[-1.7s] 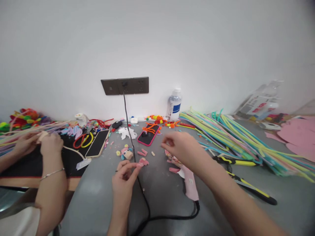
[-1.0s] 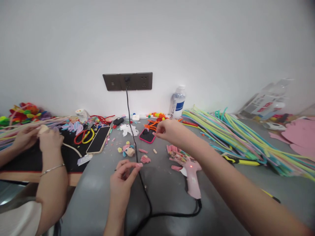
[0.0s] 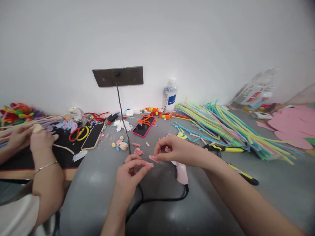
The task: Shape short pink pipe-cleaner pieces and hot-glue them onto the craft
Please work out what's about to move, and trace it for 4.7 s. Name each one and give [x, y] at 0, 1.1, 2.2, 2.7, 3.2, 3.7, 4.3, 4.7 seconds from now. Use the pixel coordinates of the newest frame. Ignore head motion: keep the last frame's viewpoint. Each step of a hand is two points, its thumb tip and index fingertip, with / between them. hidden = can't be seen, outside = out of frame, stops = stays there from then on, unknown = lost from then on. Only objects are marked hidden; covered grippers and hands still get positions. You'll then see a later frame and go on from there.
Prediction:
pink hot glue gun: [181, 169] [181, 169] [181, 169] [181, 169] [180, 157] [199, 155] [204, 154] [195, 165]
folded pink pipe-cleaner piece: [150, 165] [152, 165] [150, 166] [149, 165] [149, 164] [153, 167] [155, 164] [156, 163]
short pink pipe-cleaner piece: [153, 158] [154, 160] [151, 164] [150, 164] [150, 163] [155, 166] [156, 163] [157, 162]
right hand: [153, 158]/[157, 162] [154, 159]/[156, 162] [152, 163]/[152, 168] [153, 161]/[153, 163] [178, 168]/[186, 176] [187, 162]/[189, 165] [197, 162]/[202, 175] [189, 173]/[190, 187]

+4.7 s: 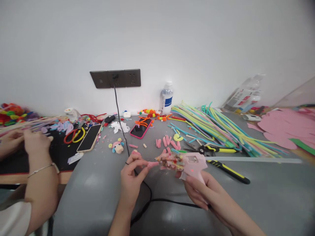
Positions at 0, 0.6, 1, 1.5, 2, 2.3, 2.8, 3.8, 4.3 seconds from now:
pink hot glue gun: [190, 165] [184, 167] [185, 166] [187, 165] [190, 163] [194, 152] [180, 149] [93, 143] [81, 157]
folded pink pipe-cleaner piece: [153, 165] [148, 164] [147, 164] [147, 164] [146, 164] [142, 163] [131, 165] [100, 187] [96, 205]
short pink pipe-cleaner piece: [154, 163] [149, 163] [148, 163] [148, 163] [147, 162] [143, 161] [132, 163] [101, 185] [98, 202]
left hand: [150, 164]/[149, 166] [146, 164]/[146, 166] [145, 164]/[146, 166] [144, 164]/[145, 166] [141, 164]/[141, 166] [138, 164]/[138, 166] [128, 166]/[128, 167] [98, 189]/[98, 188] [90, 210]/[95, 204]
right hand: [185, 174]/[185, 187] [181, 178]/[177, 189] [181, 176]/[180, 192] [183, 177]/[187, 196] [187, 173]/[190, 191] [195, 157]/[186, 173] [184, 147]/[177, 162] [131, 136]/[128, 145] [102, 155]/[102, 147]

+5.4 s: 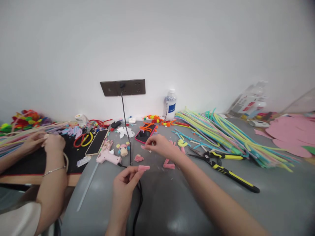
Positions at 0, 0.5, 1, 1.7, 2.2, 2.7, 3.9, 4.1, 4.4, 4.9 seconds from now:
folded pink pipe-cleaner piece: [144, 168] [157, 170] [157, 171] [159, 170] [159, 170] [159, 170] [160, 173] [162, 176] [163, 178] [164, 178]
short pink pipe-cleaner piece: [145, 167] [158, 169] [158, 169] [160, 169] [160, 169] [160, 169] [161, 172] [163, 174] [164, 176] [165, 178]
short pink pipe-cleaner piece: [143, 147] [158, 164] [159, 166] [160, 166] [160, 166] [159, 166] [161, 169] [162, 171] [163, 174] [164, 176]
left hand: [144, 170]/[143, 170] [157, 171]/[155, 173] [114, 158]/[112, 154] [121, 152]/[117, 154] [160, 171]/[158, 173] [160, 170]/[158, 173] [159, 173]/[159, 176] [159, 175]/[159, 178] stops
right hand: [144, 147]/[146, 151] [161, 165]/[163, 169] [162, 166]/[166, 170] [163, 167]/[166, 171] [163, 167]/[166, 171] [162, 168]/[165, 171] [163, 170]/[165, 173] [165, 172]/[166, 176] [165, 175]/[167, 179] [166, 176]/[168, 180]

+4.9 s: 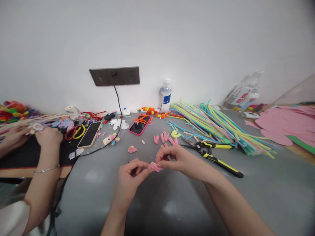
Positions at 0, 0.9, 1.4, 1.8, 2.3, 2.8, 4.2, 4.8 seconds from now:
folded pink pipe-cleaner piece: [155, 168] [155, 168] [153, 165] [158, 171] [154, 169] [166, 182] [166, 172] [166, 172]
short pink pipe-cleaner piece: [156, 167] [156, 168] [154, 164] [159, 170] [155, 169] [167, 182] [167, 172] [166, 171]
short pink pipe-cleaner piece: [155, 165] [156, 166] [155, 163] [160, 168] [156, 167] [169, 180] [168, 171] [167, 171]
left hand: [152, 166]/[152, 169] [153, 167]/[153, 170] [149, 166]/[149, 170] [149, 171]/[155, 169] [146, 170]/[152, 170] [157, 179]/[164, 182] [165, 172]/[163, 173] [163, 170]/[163, 172]
right hand: [156, 166]/[159, 169] [157, 166]/[160, 170] [156, 163]/[160, 162] [166, 172]/[166, 168] [174, 163]/[173, 160] [182, 159]/[179, 157] [170, 172]/[171, 173] [169, 172]/[170, 173]

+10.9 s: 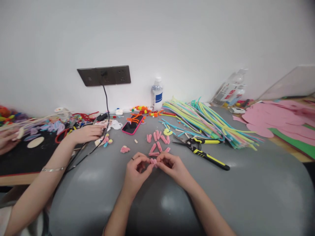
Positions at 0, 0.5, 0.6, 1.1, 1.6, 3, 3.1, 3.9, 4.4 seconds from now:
folded pink pipe-cleaner piece: [154, 162] [153, 162] [153, 162] [154, 162] [154, 171] [147, 176] [147, 177] [141, 172] [141, 165]
short pink pipe-cleaner piece: [154, 162] [154, 162] [154, 162] [154, 162] [155, 170] [147, 176] [147, 176] [141, 172] [142, 164]
short pink pipe-cleaner piece: [156, 162] [155, 162] [155, 162] [155, 162] [156, 170] [148, 174] [148, 175] [142, 170] [143, 164]
left hand: [153, 164]/[151, 166] [153, 164]/[151, 166] [152, 164]/[151, 166] [152, 163]/[151, 165] [147, 167]/[147, 166] [144, 176]/[144, 179] [144, 177]/[143, 179] [138, 174]/[137, 176] [137, 169]/[138, 169]
right hand: [155, 162]/[158, 165] [155, 162]/[157, 165] [155, 162]/[157, 165] [155, 162]/[158, 166] [155, 169]/[158, 174] [146, 175]/[153, 178] [146, 175]/[152, 179] [139, 171]/[145, 173] [143, 164]/[146, 167]

